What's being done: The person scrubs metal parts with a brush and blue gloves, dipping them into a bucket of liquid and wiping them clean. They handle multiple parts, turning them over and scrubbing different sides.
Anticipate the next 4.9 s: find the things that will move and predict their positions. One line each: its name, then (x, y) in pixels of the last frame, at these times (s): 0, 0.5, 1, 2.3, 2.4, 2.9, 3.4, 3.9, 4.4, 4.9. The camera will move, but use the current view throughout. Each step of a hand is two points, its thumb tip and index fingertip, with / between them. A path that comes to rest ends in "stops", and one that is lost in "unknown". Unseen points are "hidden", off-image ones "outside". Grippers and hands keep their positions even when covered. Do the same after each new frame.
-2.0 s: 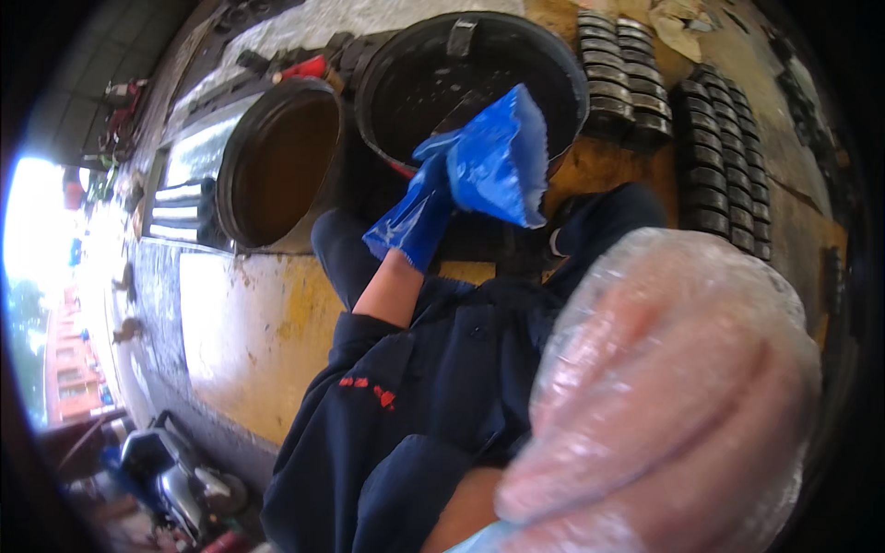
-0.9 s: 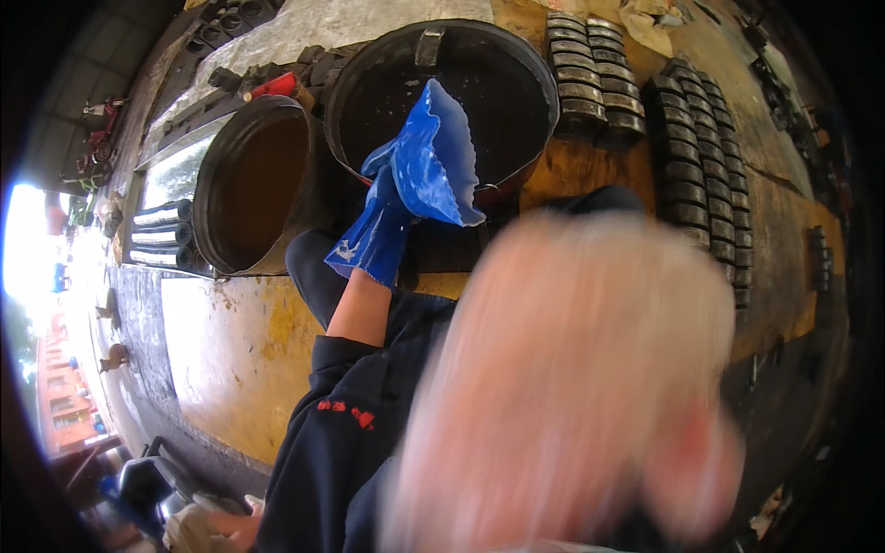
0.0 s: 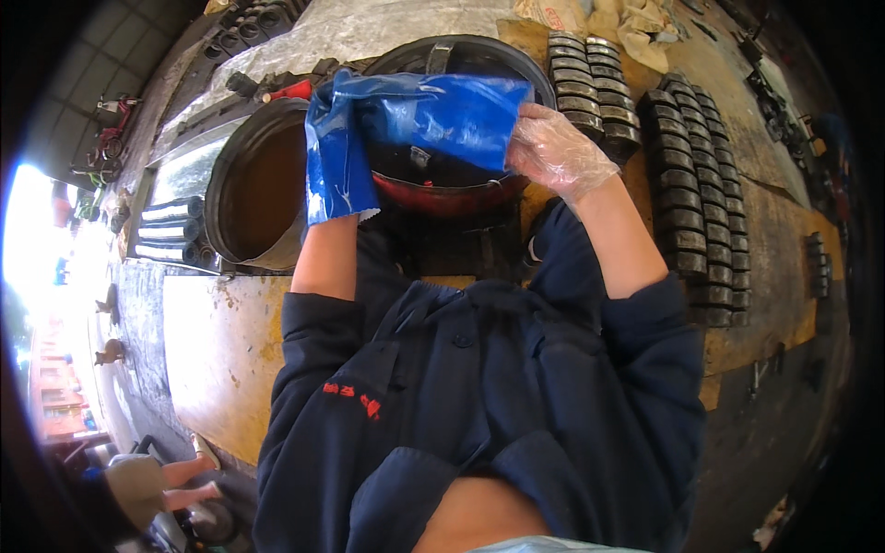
dark metal bearing cap: (422, 156) (422, 156) (422, 156) (422, 156) (422, 156) (422, 156) (422, 156) (422, 156) (438, 136) (440, 143)
brush with red-tipped handle: (427, 184) (427, 184) (427, 184) hidden hidden hidden (463, 106) (474, 127) (496, 123) (481, 112)
left hand: (346, 81)/(357, 82) (390, 82)/(398, 84) (382, 108)/(386, 108) (394, 107)/(394, 109) (395, 107)/(395, 108) (398, 111)/(396, 108) (444, 144)/(439, 125) (464, 166)/(460, 165) (436, 166)/(408, 147) (424, 170)/(412, 147)
right hand: (498, 136)/(487, 117) (420, 121)/(395, 108) (471, 146)/(477, 143) (460, 193)/(459, 191) (462, 194)/(460, 192) (458, 195)/(465, 197) (469, 116)/(466, 111) (453, 149)/(457, 153) (478, 132)/(486, 137) (457, 117)/(456, 114)

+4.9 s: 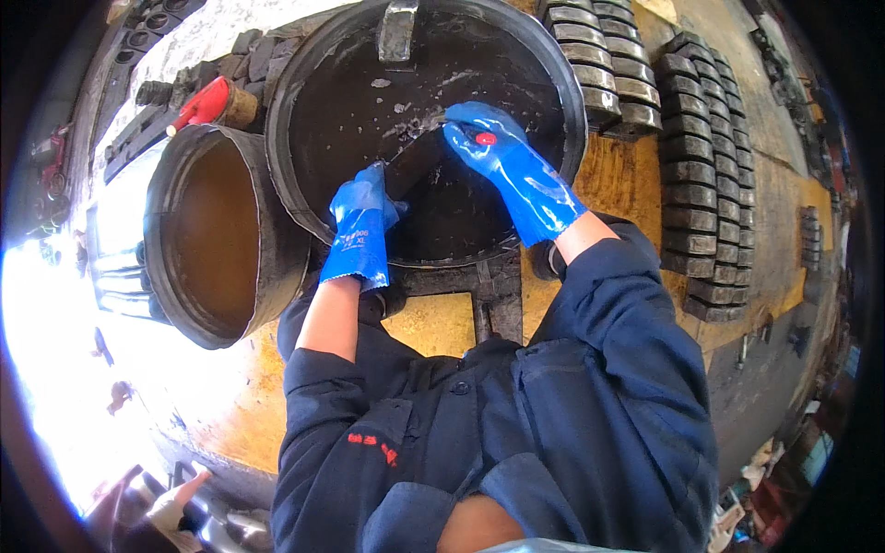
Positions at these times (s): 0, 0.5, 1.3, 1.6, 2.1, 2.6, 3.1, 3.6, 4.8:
dark metal bearing cap: (415, 160) (413, 161) (429, 145) (431, 149) (421, 155) (390, 172) stops
brush with red-tipped handle: (480, 138) (484, 137) (478, 116) (475, 119) (465, 119) (487, 119) (469, 137) (462, 142) (437, 128)
left hand: (400, 206)/(377, 170) (399, 208)/(374, 169) (429, 184)/(402, 142) (431, 178)/(408, 137) (430, 179)/(413, 141) (397, 205)/(371, 178) (401, 199)/(384, 173) (396, 207)/(379, 176) (404, 200)/(382, 172)
right hand: (440, 138)/(437, 131) (446, 134)/(444, 126) (461, 114)/(449, 119) (455, 118)/(443, 124) (446, 118)/(441, 127) (473, 113)/(464, 122) (460, 131)/(453, 140) (439, 140)/(445, 142) (421, 137)/(429, 148)

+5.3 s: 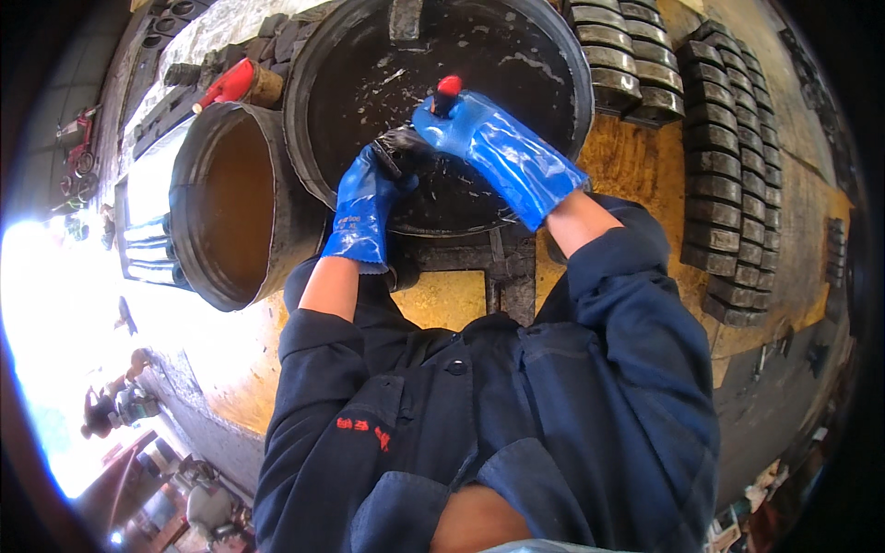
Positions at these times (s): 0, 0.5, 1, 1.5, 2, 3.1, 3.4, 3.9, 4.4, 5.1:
dark metal bearing cap: (408, 147) (412, 143) (418, 140) (413, 152) (425, 141) (436, 138) (409, 144) (419, 137) (423, 136) (426, 124)
brush with red-tipped handle: (440, 105) (447, 100) (482, 95) (443, 99) (455, 77) (487, 74) (440, 96) (512, 106) (495, 89) (507, 68)
left hand: (419, 173)/(407, 142) (417, 173)/(406, 144) (421, 169)/(414, 142) (406, 153)/(407, 139) (389, 149)/(403, 133) (410, 165)/(411, 147) (414, 171)/(412, 142) (401, 151)/(406, 135) (416, 161)/(416, 137) (432, 150)/(416, 130)
right hand: (423, 113)/(435, 121) (432, 110)/(448, 118) (470, 91)/(478, 105) (425, 101)/(427, 106) (438, 89)/(441, 106) (448, 85)/(449, 97) (429, 102)/(435, 118) (499, 110)/(505, 119) (481, 90)/(480, 107) (518, 66)/(530, 61)

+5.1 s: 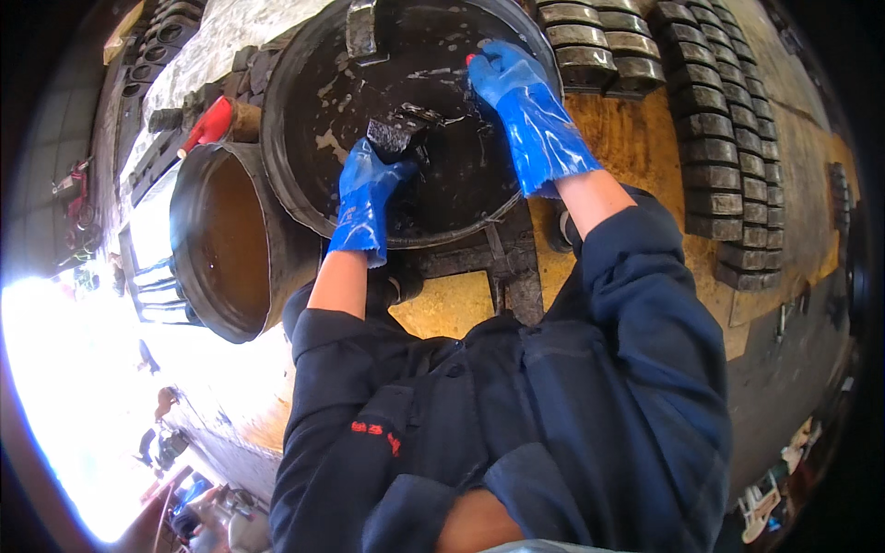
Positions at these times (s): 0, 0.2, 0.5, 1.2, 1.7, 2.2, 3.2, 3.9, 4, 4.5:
dark metal bearing cap: (398, 135) (395, 117) (399, 130) (394, 134) (403, 162) (421, 199) (400, 236) stops
brush with red-tipped handle: (473, 64) (451, 55) (419, 45) stops
left hand: (408, 161)/(390, 142) (411, 141)/(396, 130) (404, 137)/(397, 133) (387, 145)/(394, 147) (369, 147)/(373, 132) (378, 140)/(407, 131) (374, 194)/(378, 164) (369, 190)/(379, 156) (368, 192)/(375, 158) (380, 188)/(384, 159)
right hand: (479, 60)/(492, 53) (457, 105)/(461, 101) (431, 171)/(430, 168) (392, 166)/(402, 147) (386, 157)/(399, 145) (344, 205)/(369, 167) (350, 257)/(386, 221) (353, 261)/(393, 233) stops

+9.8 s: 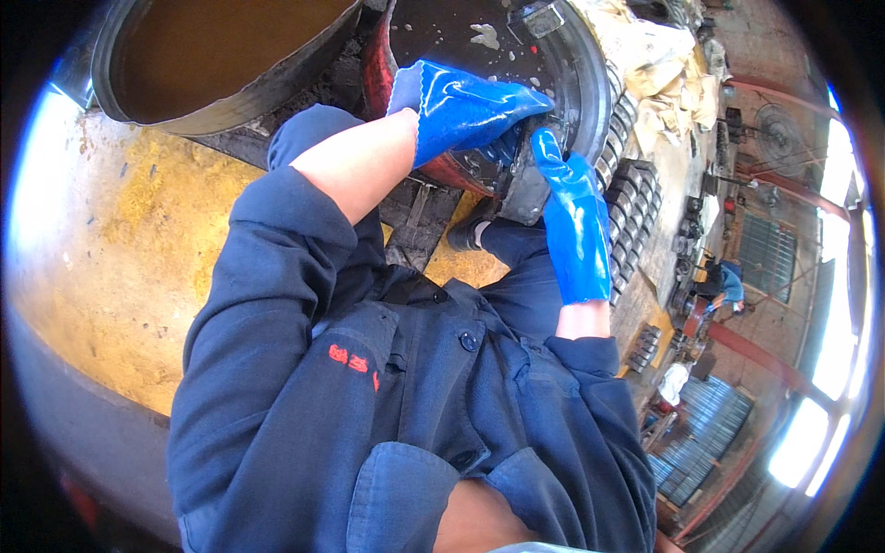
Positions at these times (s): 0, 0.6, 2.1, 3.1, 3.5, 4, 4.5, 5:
dark metal bearing cap: (530, 171) (533, 172) (531, 172) (531, 172) (533, 173) (536, 179) (519, 155) (470, 152)
left hand: (527, 119)/(549, 116) (525, 122)/(553, 116) (525, 119)/(550, 115) (525, 123)/(554, 116) (534, 114)/(550, 113) (530, 130)/(554, 123) (511, 105)/(504, 122) (434, 93)/(436, 97)
right hand: (546, 147)/(551, 176) (551, 157)/(552, 172) (550, 155)/(558, 178) (551, 159)/(556, 173) (553, 156)/(560, 180) (568, 187)/(573, 191) (547, 186)/(542, 184) (558, 166)/(526, 164)

